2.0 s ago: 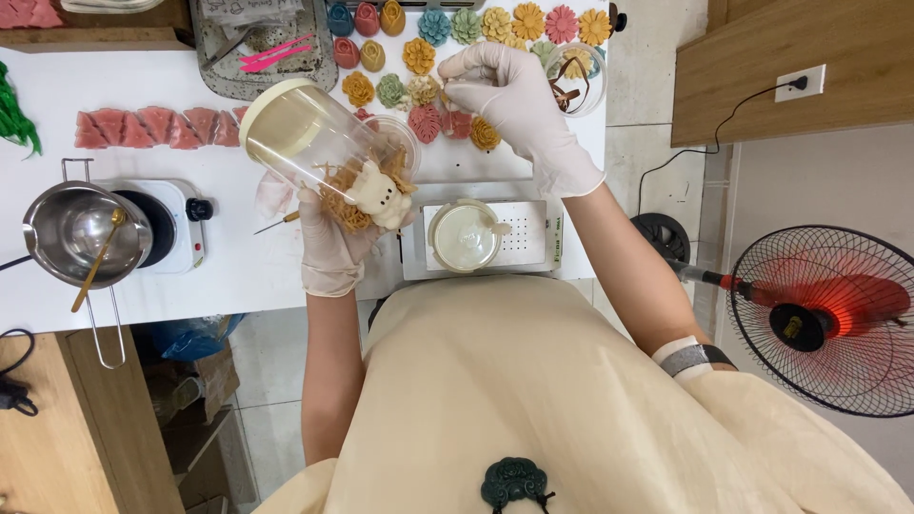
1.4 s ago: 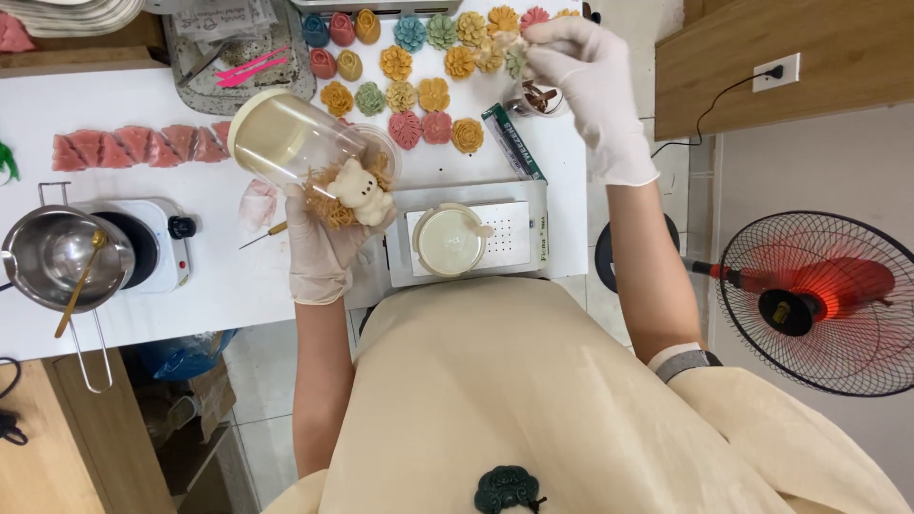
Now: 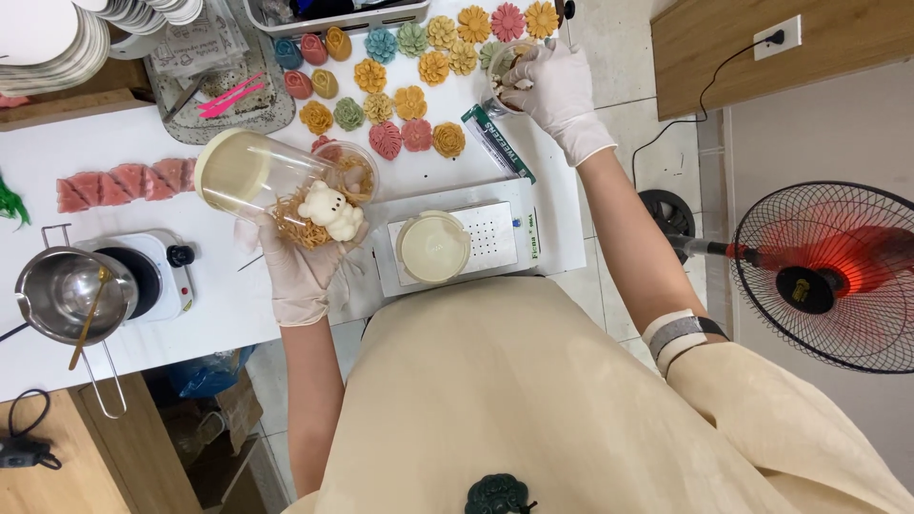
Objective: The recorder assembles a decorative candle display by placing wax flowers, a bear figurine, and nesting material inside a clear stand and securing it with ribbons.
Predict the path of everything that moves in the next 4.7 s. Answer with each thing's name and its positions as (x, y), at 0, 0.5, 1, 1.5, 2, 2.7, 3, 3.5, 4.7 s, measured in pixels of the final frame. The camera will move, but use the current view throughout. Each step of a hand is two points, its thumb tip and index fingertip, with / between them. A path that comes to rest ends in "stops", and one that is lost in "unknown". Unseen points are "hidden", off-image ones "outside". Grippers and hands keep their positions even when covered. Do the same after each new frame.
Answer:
clear cylinder case with cream base: (277, 187) (274, 182) (264, 167) (282, 153) (259, 167) (243, 179) (244, 173) (256, 175) (266, 151)
white bear figurine: (331, 211) (328, 205) (323, 184) (338, 172) (331, 184) (492, 145) (577, 148) (554, 144) (547, 153)
clump of tan nesting straw: (300, 221) (296, 217) (297, 200) (320, 191) (300, 192) (294, 195) (290, 188) (299, 193) (315, 187)
left hand: (257, 220)/(317, 183) (254, 215)/(310, 177) (258, 198)/(303, 158) (288, 182)/(312, 151) (245, 197)/(301, 154) (235, 202)/(283, 148) (227, 192)/(279, 154) (237, 196)/(292, 159) (281, 182)/(304, 149)
right hand: (510, 98)/(513, 81) (517, 59)/(521, 43) (347, 202)/(330, 161) (348, 213)/(299, 145) (344, 223)/(291, 151) (491, 185)/(478, 122) (556, 167)/(589, 130) (541, 152)/(579, 131) (333, 205)/(290, 162)

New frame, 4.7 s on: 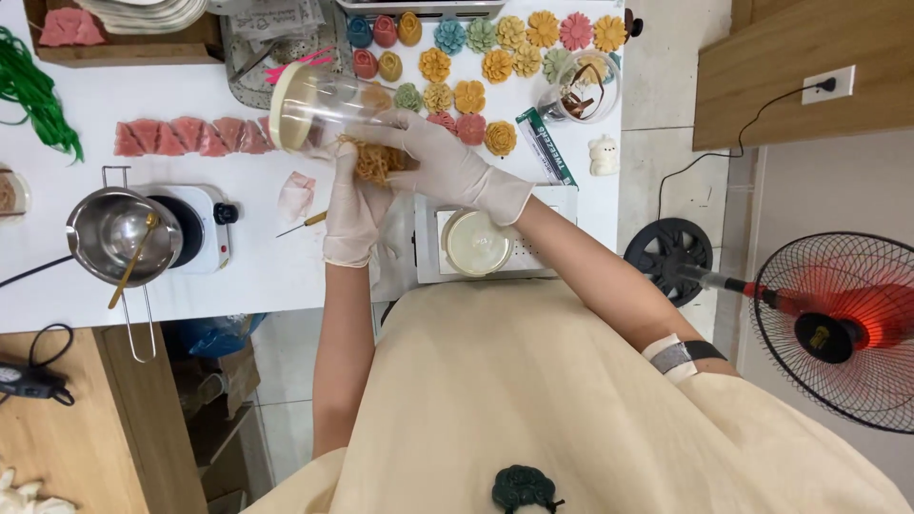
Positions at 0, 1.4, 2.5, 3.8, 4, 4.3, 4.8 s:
clear cylinder case with cream base: (334, 117) (324, 126) (336, 123) (244, 208) (245, 248) (229, 314) (212, 377)
clump of tan nesting straw: (377, 158) (397, 187) hidden (364, 184) (358, 188) (368, 187) (356, 197)
clear plastic cup of straw: (391, 161) (391, 161) (391, 161) (391, 161) (377, 166) (381, 164) (372, 170)
left hand: (345, 148)/(368, 121) (353, 162)/(350, 121) (360, 179)/(374, 132) (220, 253)/(284, 179) (206, 295)/(263, 217) (214, 355)/(286, 262) (211, 432)/(259, 333)
right hand: (392, 178)/(359, 130) (419, 178)/(396, 170) (368, 176)/(341, 130) (387, 186)/(376, 164) (389, 212)/(334, 152) (405, 201)/(326, 160) (377, 219)/(312, 175)

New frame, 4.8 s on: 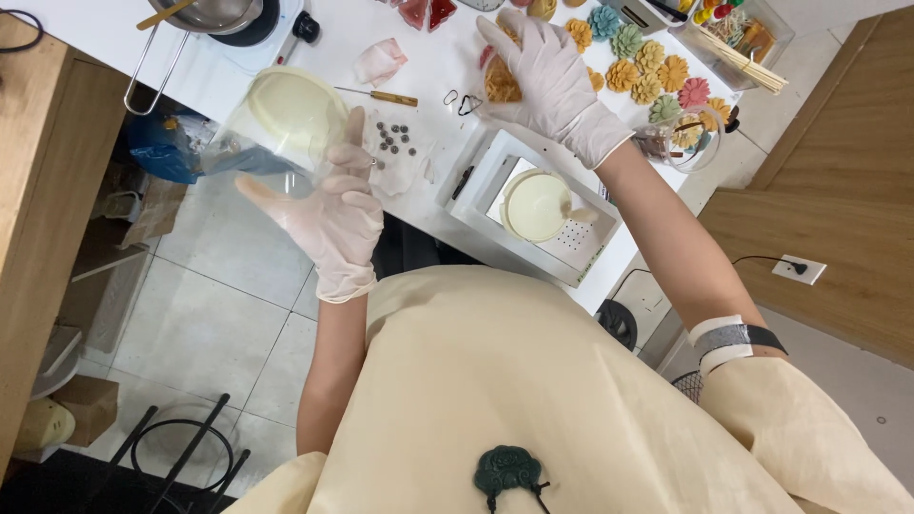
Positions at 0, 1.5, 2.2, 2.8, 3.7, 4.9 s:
clear cylinder case with cream base: (280, 128) (252, 200) (249, 206) (245, 230) (268, 174) (268, 170)
clump of tan nesting straw: (500, 80) hidden (508, 100) (508, 100) (508, 100) (460, 39)
clear plastic cup of straw: (504, 76) hidden (504, 97) (504, 97) (504, 97) (462, 36)
left hand: (230, 184)/(360, 121) (215, 245)/(308, 184) (211, 251)/(301, 190) (214, 274)/(297, 213) (217, 226)/(332, 166) (215, 215)/(330, 159)
right hand: (492, 116)/(486, 28) (462, 95)/(466, 89) (492, 110)/(503, 86) (451, 178)/(456, 167) (538, 61)/(559, 54) (464, 80)/outside

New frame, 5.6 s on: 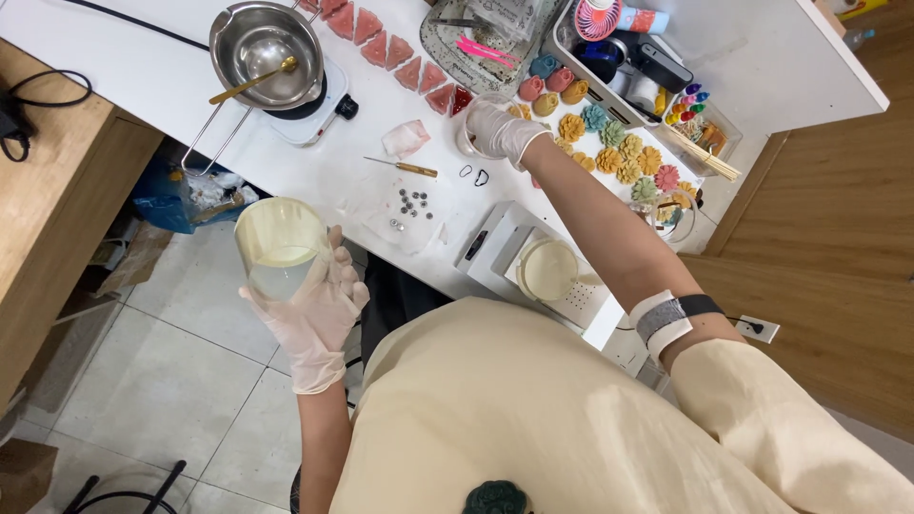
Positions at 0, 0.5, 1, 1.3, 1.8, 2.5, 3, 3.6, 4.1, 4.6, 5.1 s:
clear cylinder case with cream base: (283, 247) (316, 213) (464, 184) (674, 229) (877, 314) (734, 284) (754, 282) stops
clear plastic cup of straw: (474, 134) (483, 124) (510, 106) stops
cream round lid with stem: (548, 270) (548, 270) (548, 270) (548, 270) (548, 270) (546, 214) (577, 203) (644, 242) (621, 244) (616, 249) (602, 251)
left hand: (233, 295)/(335, 236) (253, 254)/(360, 209) (386, 202)/(443, 187) (588, 275)/(568, 221) (589, 316)/(626, 207) (574, 255)/(577, 170) (611, 251)/(627, 144) (691, 289)/(727, 185) (698, 237)/(689, 212) (689, 233)/(677, 221) (675, 233)/(664, 221)
right hand: (482, 139)/(485, 137) (497, 124)/(471, 121) (590, 140)/(580, 116) (671, 285)/(672, 208) (751, 331)/(709, 273) (605, 303)/(677, 277) (634, 299)/(697, 271) (706, 258)/(725, 244) (688, 257)/(705, 244) (683, 254)/(705, 246) (655, 257)/(674, 254)

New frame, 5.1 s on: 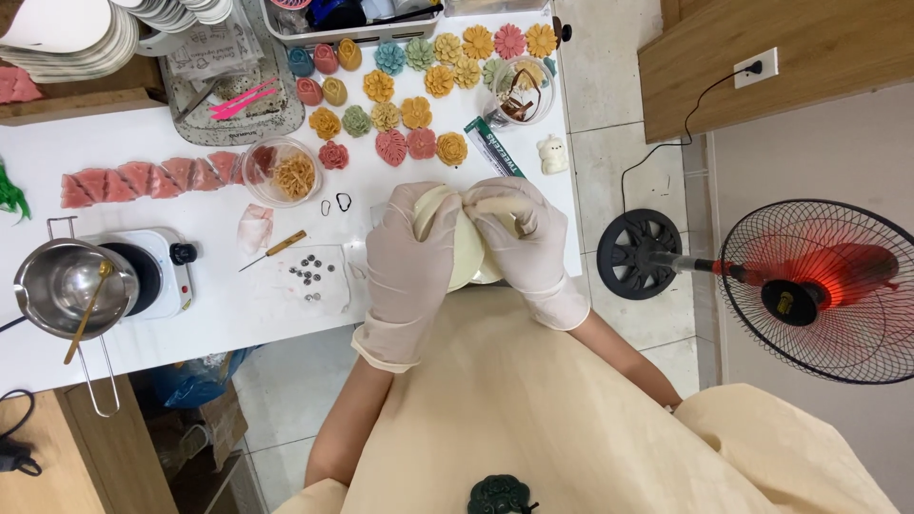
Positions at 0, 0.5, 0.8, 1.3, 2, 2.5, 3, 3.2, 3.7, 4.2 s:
cream round lid with stem: (448, 231) (450, 234) (446, 232) (436, 210) (446, 185) (463, 169) (458, 158) (456, 156) (464, 170) (437, 146)
left hand: (453, 201)/(440, 193) (452, 202)/(441, 193) (449, 205)/(437, 197) (443, 204)/(424, 189) (451, 224)/(422, 201) (454, 212)/(431, 182) (453, 204)/(454, 203) (449, 208)/(453, 200) (438, 181)/(440, 217) (431, 203)/(421, 184)
right hand: (474, 218)/(478, 210) (474, 217)/(476, 209) (467, 218)/(470, 204) (464, 205)/(476, 178) (453, 207)/(463, 181) (465, 200)/(483, 204) (467, 207)/(479, 207) (470, 207)/(481, 207) (456, 234)/(470, 231) (469, 224)/(498, 184)

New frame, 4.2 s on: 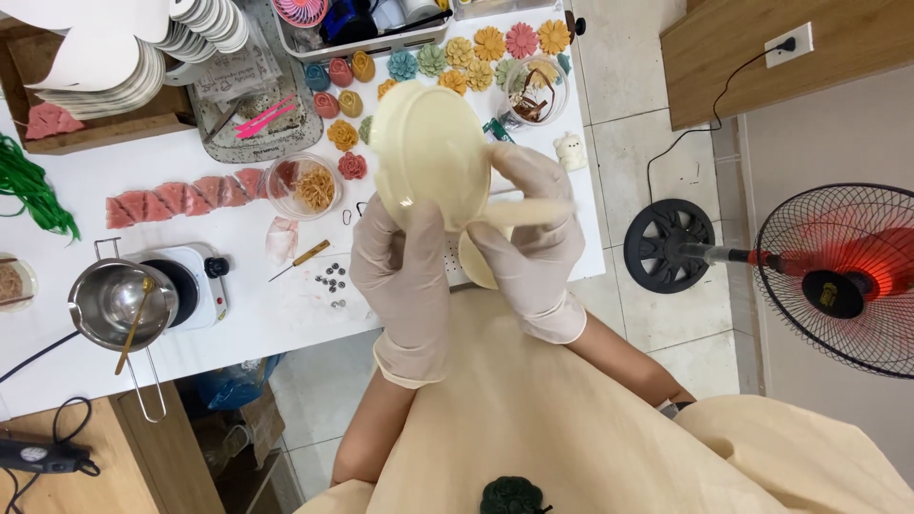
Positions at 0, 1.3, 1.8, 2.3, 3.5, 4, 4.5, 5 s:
clear cylinder case with cream base: (480, 261) (480, 261) (480, 261) (480, 261) (480, 261) (480, 261) (485, 248) (539, 195)
cream round lid with stem: (431, 154) (452, 184) (464, 179) (439, 165) (410, 165) (392, 142) (395, 177) (381, 198)
left hand: (428, 211)/(418, 193) (477, 237)/(452, 217) (471, 227)/(450, 219) (459, 218)/(437, 202) (438, 198)/(410, 189) (409, 175)/(382, 156) (360, 178)/(367, 165) (367, 198)/(370, 183)
right hand: (469, 230)/(494, 189) (500, 209)/(514, 201) (490, 198)/(507, 192) (481, 194)/(492, 183) (448, 197)/(465, 188) (451, 212)/(465, 164) (493, 299)/(485, 199) (577, 226)/(566, 140)

